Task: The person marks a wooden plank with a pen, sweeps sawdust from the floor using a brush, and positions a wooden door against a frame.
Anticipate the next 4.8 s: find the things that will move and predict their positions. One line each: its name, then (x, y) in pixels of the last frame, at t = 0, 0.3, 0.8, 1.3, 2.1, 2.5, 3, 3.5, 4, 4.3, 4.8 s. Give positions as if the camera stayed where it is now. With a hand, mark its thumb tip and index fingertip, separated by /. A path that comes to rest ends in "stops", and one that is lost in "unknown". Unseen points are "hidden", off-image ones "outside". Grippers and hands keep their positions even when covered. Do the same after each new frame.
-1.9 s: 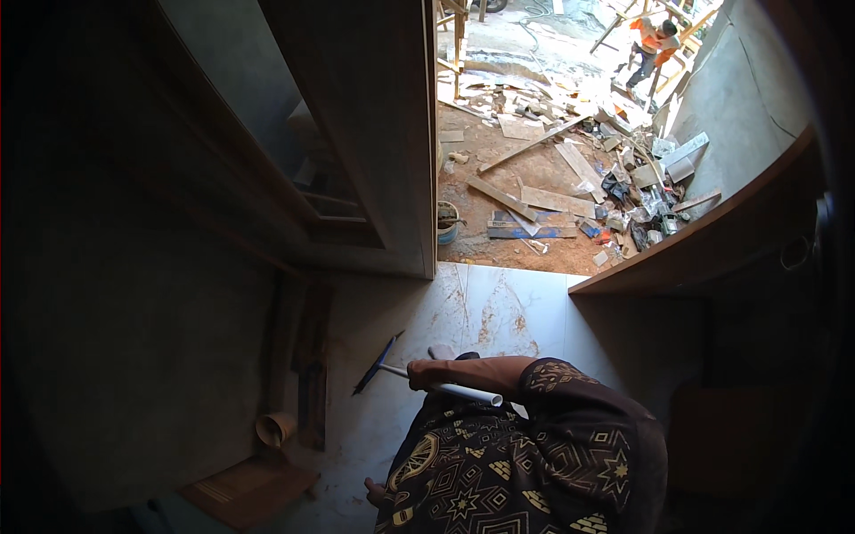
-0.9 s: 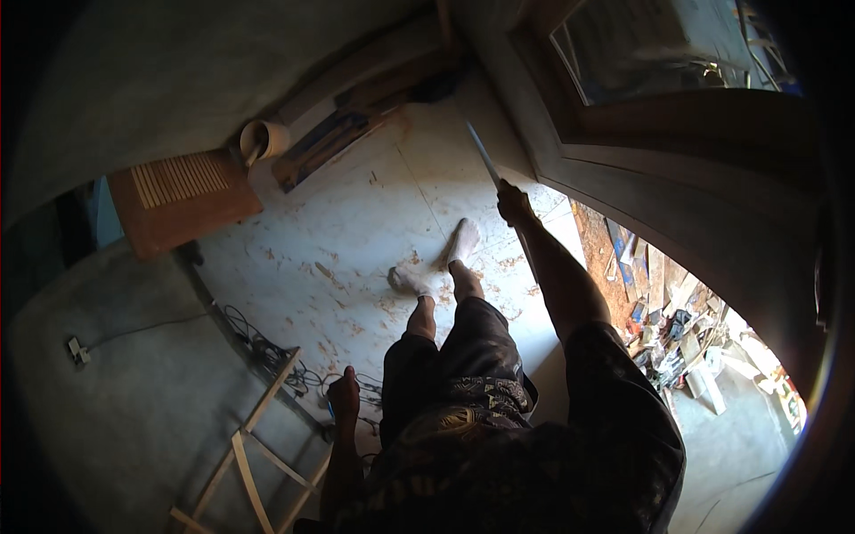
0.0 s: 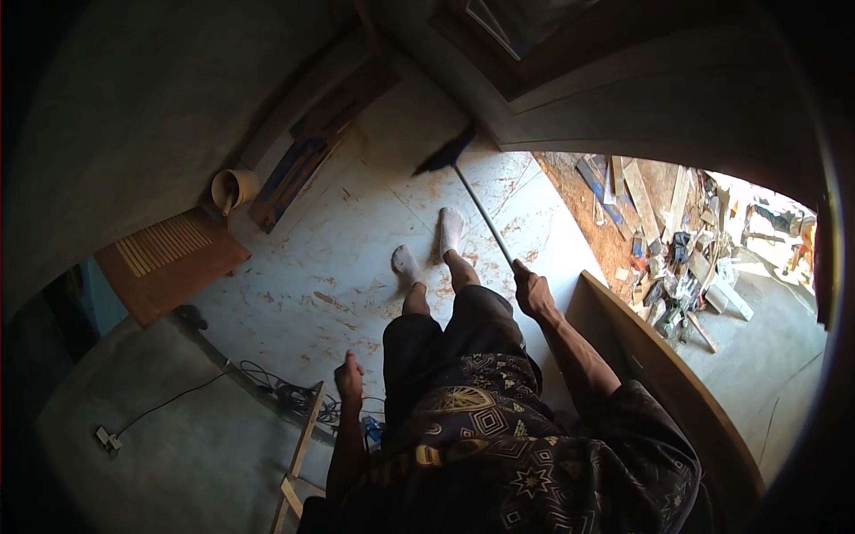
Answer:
blue broom with white handle: (484, 214) (409, 154) (495, 253) (479, 181) (568, 260) (664, 266) (529, 307) (640, 277) (548, 358) (521, 401) (491, 395)
left hand: (351, 350)/(361, 374) (335, 343)/(341, 366) (326, 353)/(332, 375) (337, 306)/(339, 331) (450, 324)/(447, 353) (456, 337)/(452, 363) (487, 290)/(473, 319) (425, 235)/(400, 258) (526, 169)/(501, 180) (527, 193)/(495, 194) (499, 225)/(467, 229)
right hand: (518, 271)/(516, 259) (445, 211)/(440, 200) (515, 302)/(511, 296) (493, 227)/(490, 222) (588, 283)/(579, 278) (663, 313)/(662, 301) (540, 317)/(536, 314) (625, 305)/(627, 301) (516, 395)/(525, 388) (496, 412)/(500, 411) (471, 407)/(470, 406)

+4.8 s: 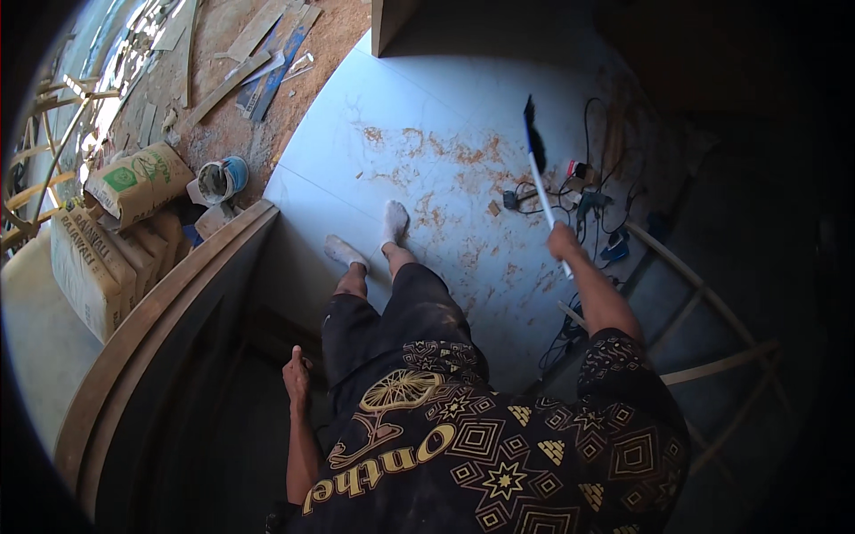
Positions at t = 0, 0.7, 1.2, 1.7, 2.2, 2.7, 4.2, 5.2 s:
blue broom with white handle: (544, 200) (276, 166) (203, 145) (455, 223) (403, 284) (165, 223) (363, 259) (317, 305)
left hand: (296, 345)/(309, 369) (274, 328)/(294, 347) (250, 302)/(267, 323) (260, 308)/(273, 330) (276, 341)/(293, 359) (231, 325)/(253, 339) (533, 265)/(538, 252) (536, 225)/(535, 203)
right hand: (554, 235)/(556, 231) (374, 177)/(369, 173) (358, 172)/(358, 149) (500, 257)/(500, 241) (443, 304)/(442, 302) (302, 212)/(299, 203) (381, 152)/(382, 155) (286, 182)/(288, 192)

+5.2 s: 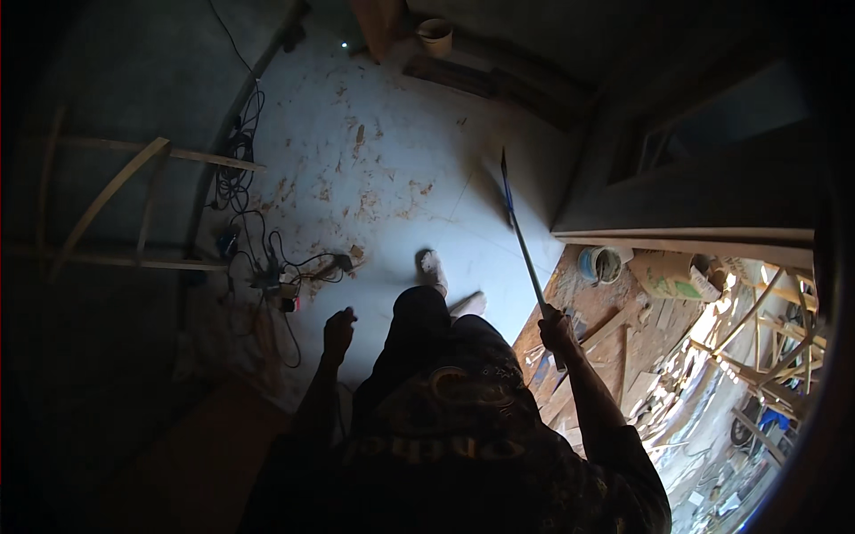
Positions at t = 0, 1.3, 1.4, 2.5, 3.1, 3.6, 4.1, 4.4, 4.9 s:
blue broom with white handle: (529, 264) (583, 57) (578, 51) stops
black pen: hidden hidden hidden hidden (334, 292) (274, 363) (221, 362) (195, 329) (179, 195)
left hand: (351, 311)/(355, 323) (428, 195)/(434, 211) (461, 163)/(463, 179) (419, 213)/(437, 216) (315, 316)/(312, 301) (265, 387)/(264, 375) (213, 374)/(211, 366) (184, 338)/(186, 330) (182, 212)/(184, 209)
right hand: (545, 321)/(544, 311) (603, 24)/(592, 25) (614, 10)/(604, 14) (511, 97)/(508, 95) (344, 271)/(342, 267) (284, 336)/(281, 332) (222, 326)/(222, 319) (201, 316)/(199, 305) (186, 208)/(188, 204)

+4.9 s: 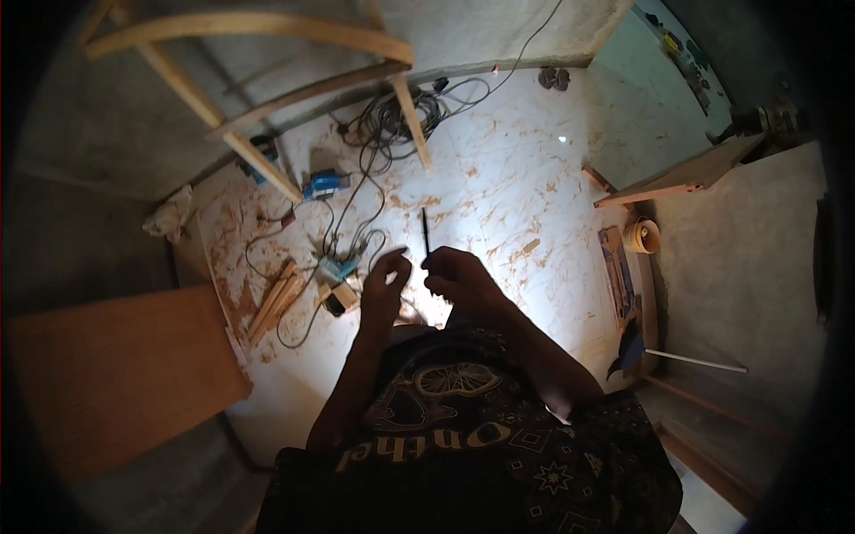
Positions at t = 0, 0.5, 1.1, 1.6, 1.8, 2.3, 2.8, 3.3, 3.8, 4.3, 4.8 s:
black pen: (426, 238) (548, 120) (657, 124) (685, 122) (694, 121) (690, 81) (637, 48) (595, 50) (545, 56) (488, 68) (482, 60)
left hand: (411, 267)/(408, 253) (532, 155)/(527, 152) (584, 48)/(580, 48) (542, 75)/(535, 75) (587, 68)/(579, 69) (624, 41)/(620, 43) (648, 131)/(646, 140) (629, 115)/(632, 118) (610, 81)/(614, 84) (492, 82)/(487, 88) (481, 73)/(480, 73)
right hand: (430, 284)/(429, 267) (534, 141)/(538, 139) (652, 116)/(650, 120) (674, 107)/(672, 111) (686, 120)/(690, 123) (686, 82)/(687, 85) (630, 49)/(633, 53) (520, 57)/(522, 59) (502, 78)/(503, 75) (488, 69)/(484, 71) (484, 64)/(483, 63)

